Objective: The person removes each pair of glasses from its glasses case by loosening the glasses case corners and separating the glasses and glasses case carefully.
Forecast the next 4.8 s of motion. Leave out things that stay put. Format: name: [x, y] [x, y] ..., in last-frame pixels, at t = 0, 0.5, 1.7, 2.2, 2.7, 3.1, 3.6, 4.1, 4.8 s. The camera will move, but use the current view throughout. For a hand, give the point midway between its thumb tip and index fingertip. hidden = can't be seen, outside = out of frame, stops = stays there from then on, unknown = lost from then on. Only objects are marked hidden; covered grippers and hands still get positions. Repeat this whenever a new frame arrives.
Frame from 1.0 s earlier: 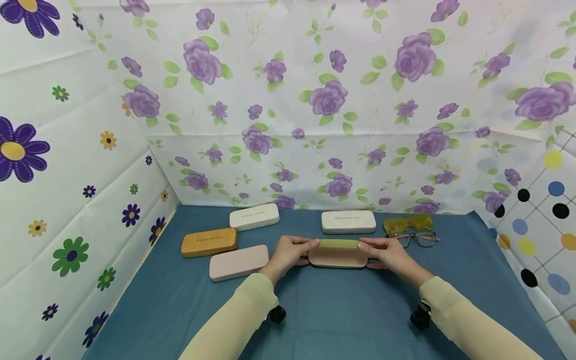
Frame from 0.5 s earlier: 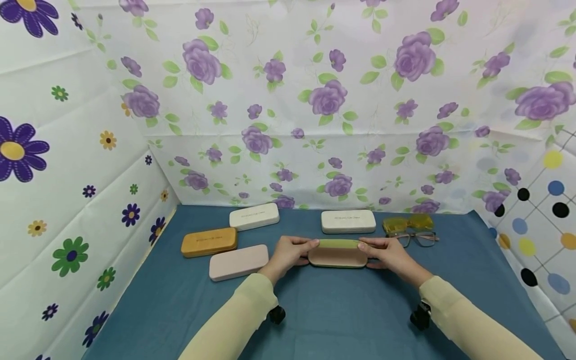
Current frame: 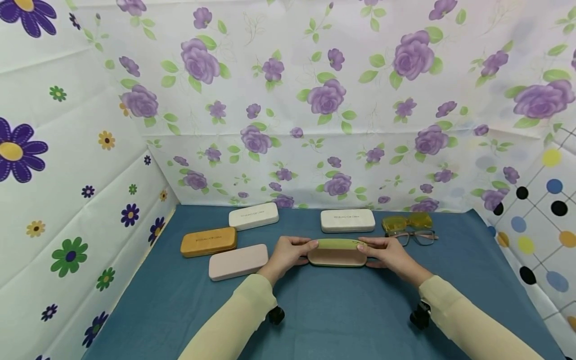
green glasses case: [337, 253] [338, 253] [337, 255] [337, 256] [343, 248] [347, 240] stops
left hand: [311, 240] [311, 241] [311, 248] [310, 252] [317, 246] [322, 239] [322, 235] [321, 235] [283, 226]
right hand: [354, 241] [354, 242] [354, 251] [353, 253] [359, 246] [363, 240] [362, 237] [361, 237] [337, 230]

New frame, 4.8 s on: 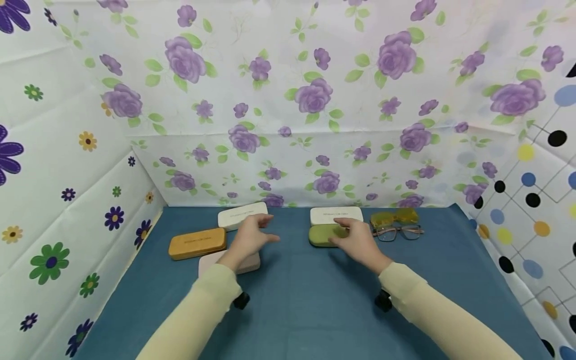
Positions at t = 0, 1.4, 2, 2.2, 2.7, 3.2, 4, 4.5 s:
pink glasses case: [229, 263] [230, 262] [229, 262] [229, 262] [231, 262] [243, 258] [294, 245] [323, 254]
left hand: [273, 226] [212, 264] [206, 267] [206, 267] [209, 268] [221, 261] [268, 245] [297, 252]
right hand: [326, 227] [260, 252] [253, 256] [254, 257] [253, 254] [264, 252] [311, 242] [342, 252]

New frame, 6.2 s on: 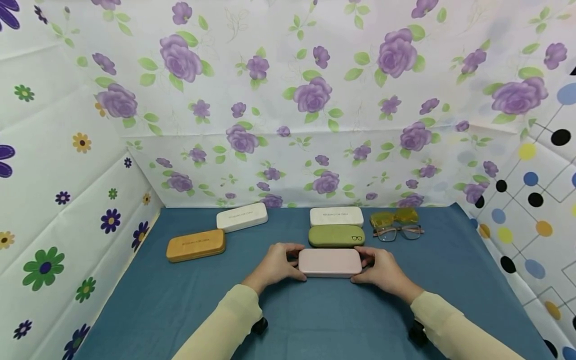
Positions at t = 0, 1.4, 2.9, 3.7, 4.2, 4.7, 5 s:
left hand: [303, 260] [303, 252] [302, 241] [301, 241] [294, 258] [299, 262] [299, 262]

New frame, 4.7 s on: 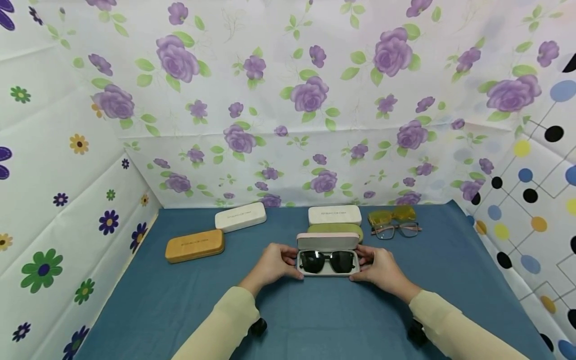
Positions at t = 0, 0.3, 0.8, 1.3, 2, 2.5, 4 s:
right hand: [346, 258] [347, 258] [350, 256] [340, 257] [327, 259] [324, 256] [322, 256]

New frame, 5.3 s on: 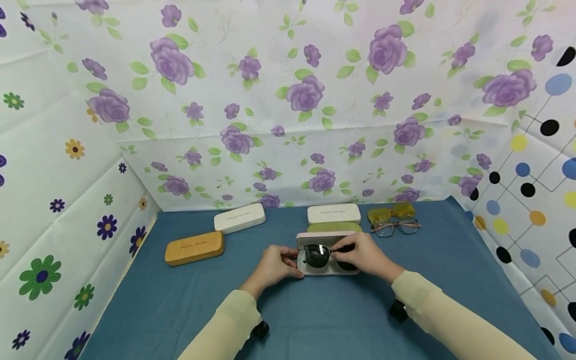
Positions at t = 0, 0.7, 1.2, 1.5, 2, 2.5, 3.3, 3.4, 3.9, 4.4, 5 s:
black sunglasses: [331, 255] [336, 251] [350, 235] [366, 228] [392, 222] [407, 234] [405, 241] stops
right hand: [328, 251] [331, 247] [346, 231] [361, 223] [385, 217] [400, 231] [398, 237] [398, 237] [396, 236] stops

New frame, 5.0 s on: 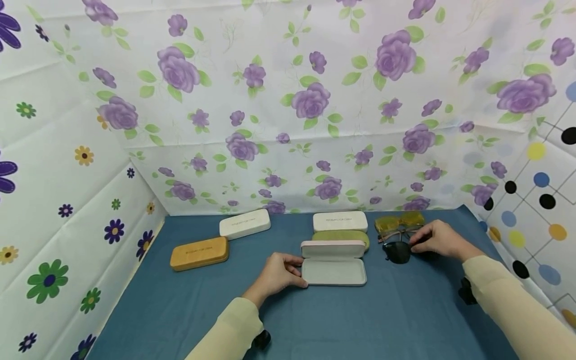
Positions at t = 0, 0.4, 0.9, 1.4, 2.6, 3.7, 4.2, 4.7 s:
left hand: [302, 271] [302, 271] [302, 269] [294, 245] [302, 243] [302, 244] stops
right hand: [403, 244] [401, 235] [383, 225] [364, 235] [355, 240] [355, 243] stops

